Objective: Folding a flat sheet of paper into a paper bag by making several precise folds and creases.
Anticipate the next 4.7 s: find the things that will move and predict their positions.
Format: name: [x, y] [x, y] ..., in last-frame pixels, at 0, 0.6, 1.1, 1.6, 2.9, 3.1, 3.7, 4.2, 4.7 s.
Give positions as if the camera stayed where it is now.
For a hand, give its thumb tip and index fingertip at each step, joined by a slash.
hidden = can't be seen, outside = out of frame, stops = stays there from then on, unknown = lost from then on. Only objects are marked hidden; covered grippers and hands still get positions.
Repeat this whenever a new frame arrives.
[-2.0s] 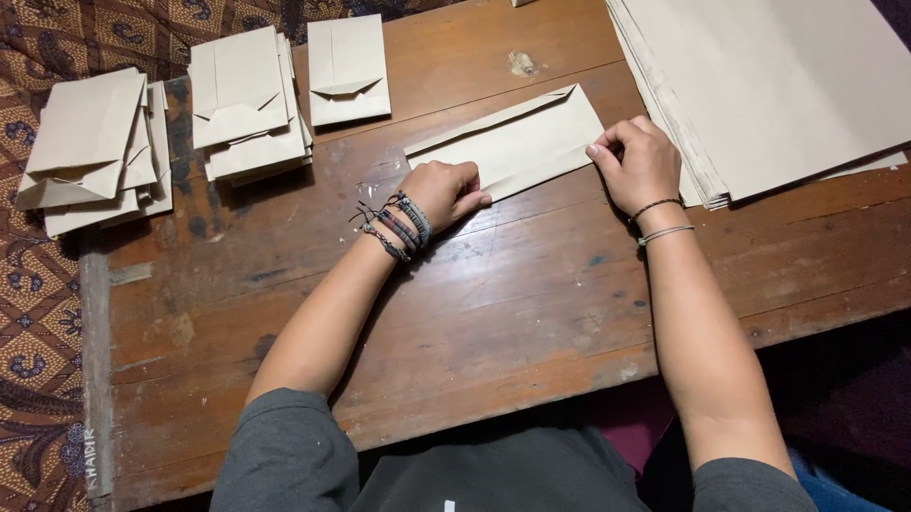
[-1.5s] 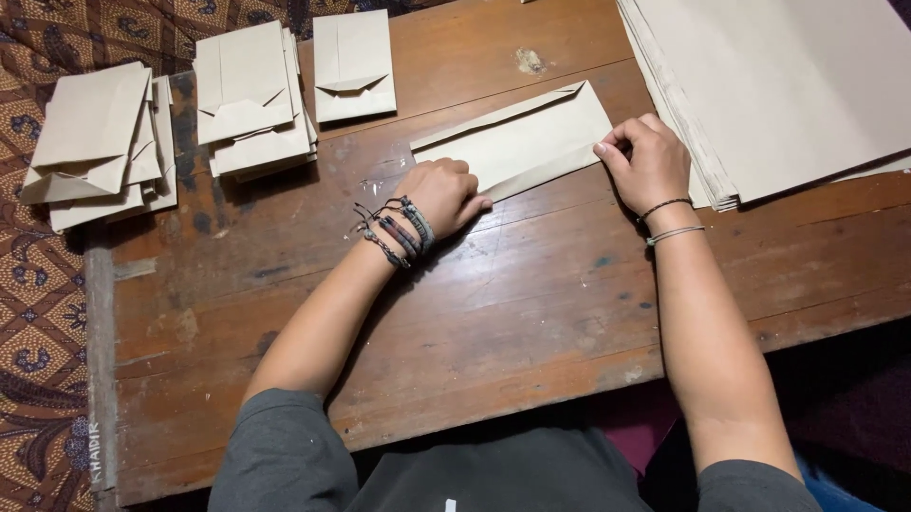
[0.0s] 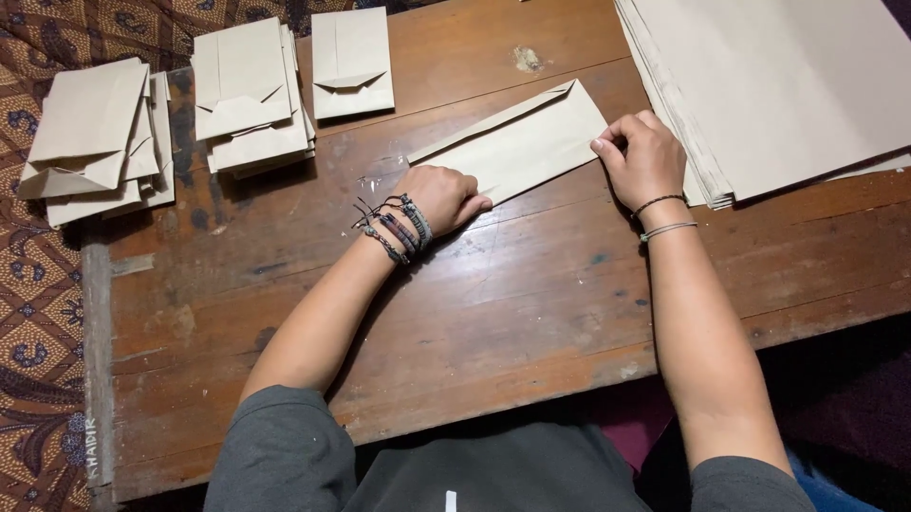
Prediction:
cream paper bag: [507, 148] [528, 185] [534, 166] [536, 166] stops
left hand: [486, 200]/[464, 203] [545, 251]/[525, 254] [564, 187]/[565, 153] [573, 148]/[576, 96] [576, 165]/[577, 106] [580, 165]/[573, 101] [568, 157]/[576, 103] [571, 156]/[574, 103] [575, 151]/[568, 101]
right hand: [598, 144]/[607, 145] [610, 133]/[612, 130] [578, 155]/[587, 126] [576, 153]/[583, 120] [585, 161]/[590, 123] [587, 159]/[590, 122] [579, 161]/[591, 121] [571, 157]/[590, 119] [571, 155]/[588, 117]

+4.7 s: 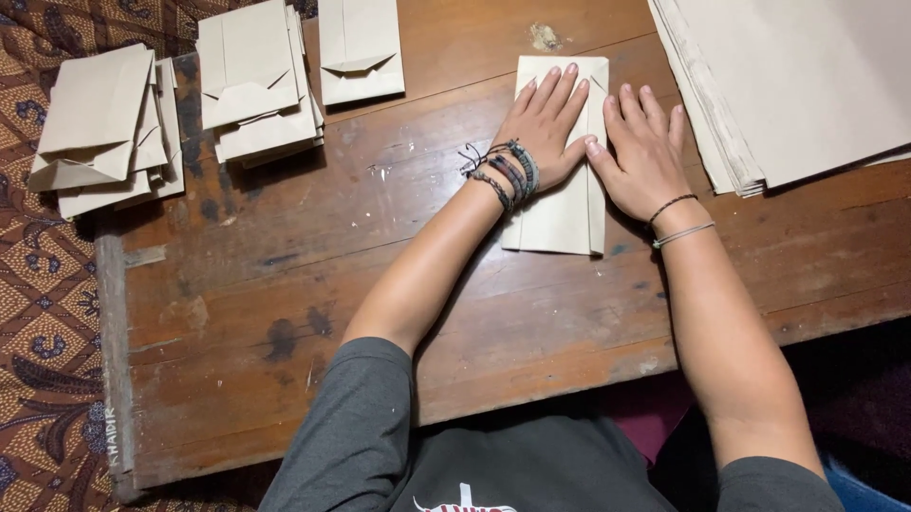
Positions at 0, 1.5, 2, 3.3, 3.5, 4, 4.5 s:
cream paper bag: [558, 155] [580, 180] [580, 181] [571, 171] [583, 178] [591, 182] [577, 175]
left hand: [593, 136]/[586, 82] [565, 127]/[600, 81] [562, 131]/[591, 79] [560, 127]/[566, 77] [544, 121]/[561, 72] [533, 114]/[526, 108] [488, 133]/[486, 124]
right hand: [589, 141]/[608, 99] [583, 164]/[596, 113] [583, 165]/[594, 116] [593, 169]/[599, 119] [619, 159]/[613, 142] [633, 135]/[625, 124] [633, 133]/[630, 123]

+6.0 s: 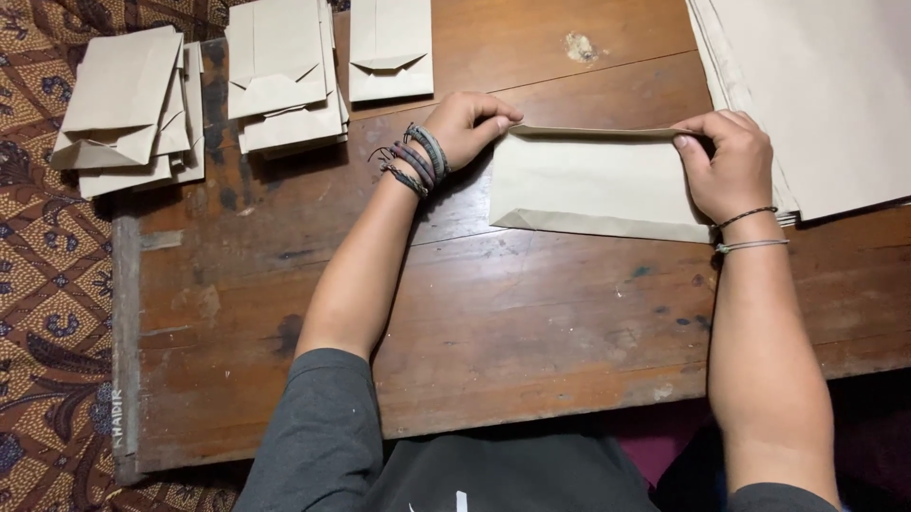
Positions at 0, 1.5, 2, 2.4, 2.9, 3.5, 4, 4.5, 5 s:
cream paper bag: [605, 183] [698, 141] [716, 142] [657, 105] [625, 192] [577, 212] [556, 195] [580, 134] [548, 176]
left hand: [506, 121]/[520, 118] [602, 257]/[616, 250] [620, 245]/[613, 244] [608, 201]/[594, 200] [621, 152]/[609, 42] [553, 174]/[536, 166] [525, 163]/[516, 149] [536, 156]/[506, 136] [522, 222]/[505, 219]
right hand: [682, 137]/[676, 133] [816, 114]/[832, 117] [847, 98]/[883, 89] [677, 159]/[636, 159] [719, 204]/[689, 207] [702, 172]/[678, 185] [661, 164]/[666, 176] [686, 149]/[695, 146] [643, 214]/[646, 213]

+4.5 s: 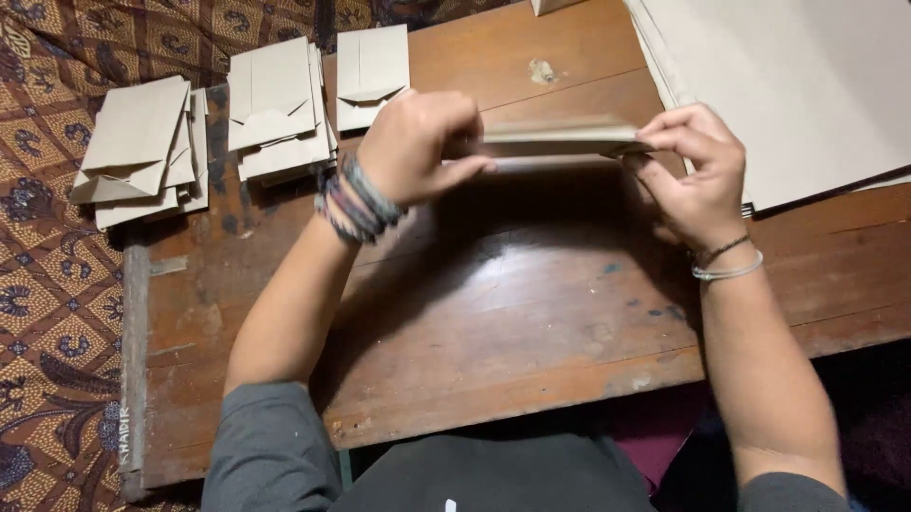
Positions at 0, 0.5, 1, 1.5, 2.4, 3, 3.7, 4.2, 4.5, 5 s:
cream paper bag: [534, 141] [518, 184] [516, 179] [514, 179] [515, 178] [514, 179] [512, 177] [514, 180] [513, 189] [522, 246]
left hand: [496, 161]/[467, 145] [498, 227]/[482, 226] [491, 208]/[471, 210] [489, 214]/[471, 212] [491, 209]/[469, 208] [487, 211]/[469, 209] [488, 212]/[470, 209] [486, 210]/[468, 208] [490, 231]/[471, 231] [571, 328]/[535, 305]
right hand: [629, 148]/[637, 144] [609, 214]/[611, 212] [604, 204]/[615, 204] [606, 202]/[617, 202] [595, 200]/[617, 203] [614, 198]/[617, 187] [582, 238]/[577, 196] [587, 237]/[592, 199] [631, 219]/[653, 180] [574, 239]/[585, 194]

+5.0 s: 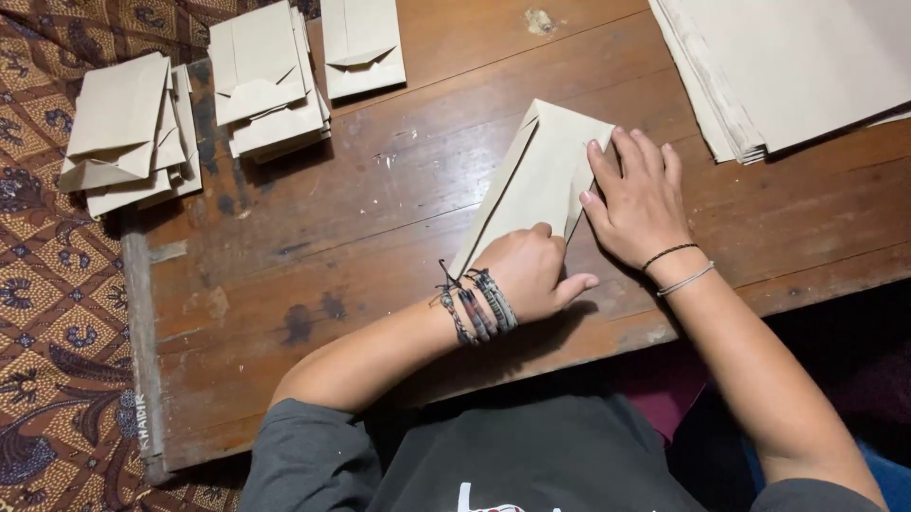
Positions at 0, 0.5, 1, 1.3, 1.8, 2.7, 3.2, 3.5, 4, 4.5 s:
cream paper bag: [530, 206] [549, 212] [552, 213] [566, 193] [563, 179] [550, 152] stops
left hand: [585, 284]/[546, 265] [587, 201]/[579, 128] [581, 195]/[585, 139] [596, 171]/[585, 119] [591, 157]/[584, 105] [565, 124]/[562, 75] [587, 146]/[577, 87] [587, 149]/[580, 84] [585, 149]/[583, 81] [583, 142]/[581, 81]
right hand: [583, 196]/[592, 148] [591, 202]/[600, 152] [613, 191]/[608, 148] [592, 197]/[603, 152] [572, 213]/[599, 154] [588, 203]/[590, 150] [569, 220]/[583, 164] [563, 225]/[579, 166] [599, 135]/[608, 91] [587, 129]/[590, 85]

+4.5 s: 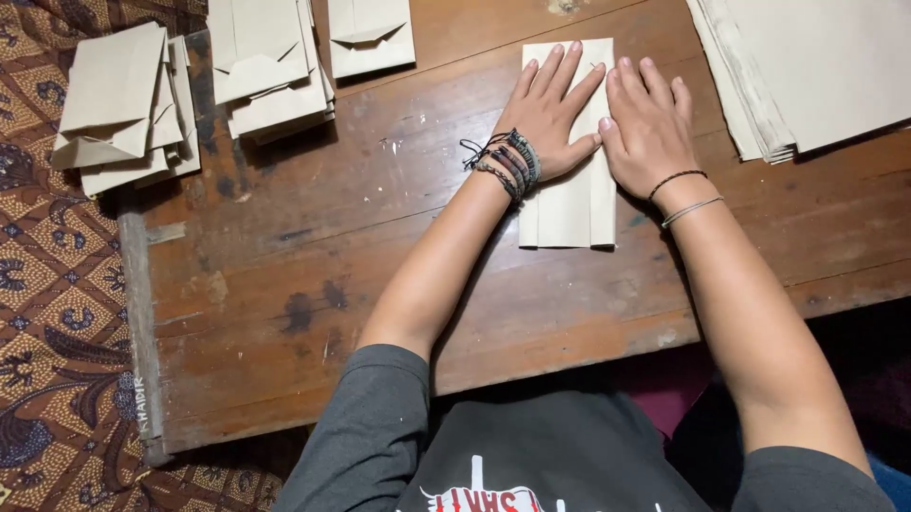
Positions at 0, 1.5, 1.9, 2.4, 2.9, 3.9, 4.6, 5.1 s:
cream paper bag: [568, 144] [571, 146] [570, 144] [570, 142] [570, 143] [568, 144] [534, 187] [554, 211]
left hand: [600, 133]/[601, 66] [602, 137]/[607, 61] [601, 137]/[603, 64] [534, 119]/[540, 61] [535, 120]/[539, 61] [514, 136]/[525, 95] [559, 246]/[546, 152] [560, 261]/[580, 200]
right hand: [606, 120]/[611, 72] [597, 93]/[611, 43] [583, 239]/[609, 172] [606, 240]/[616, 200] [512, 284]/[527, 210] [635, 213]/[640, 193] [636, 213]/[644, 190] [716, 209]/[721, 185]

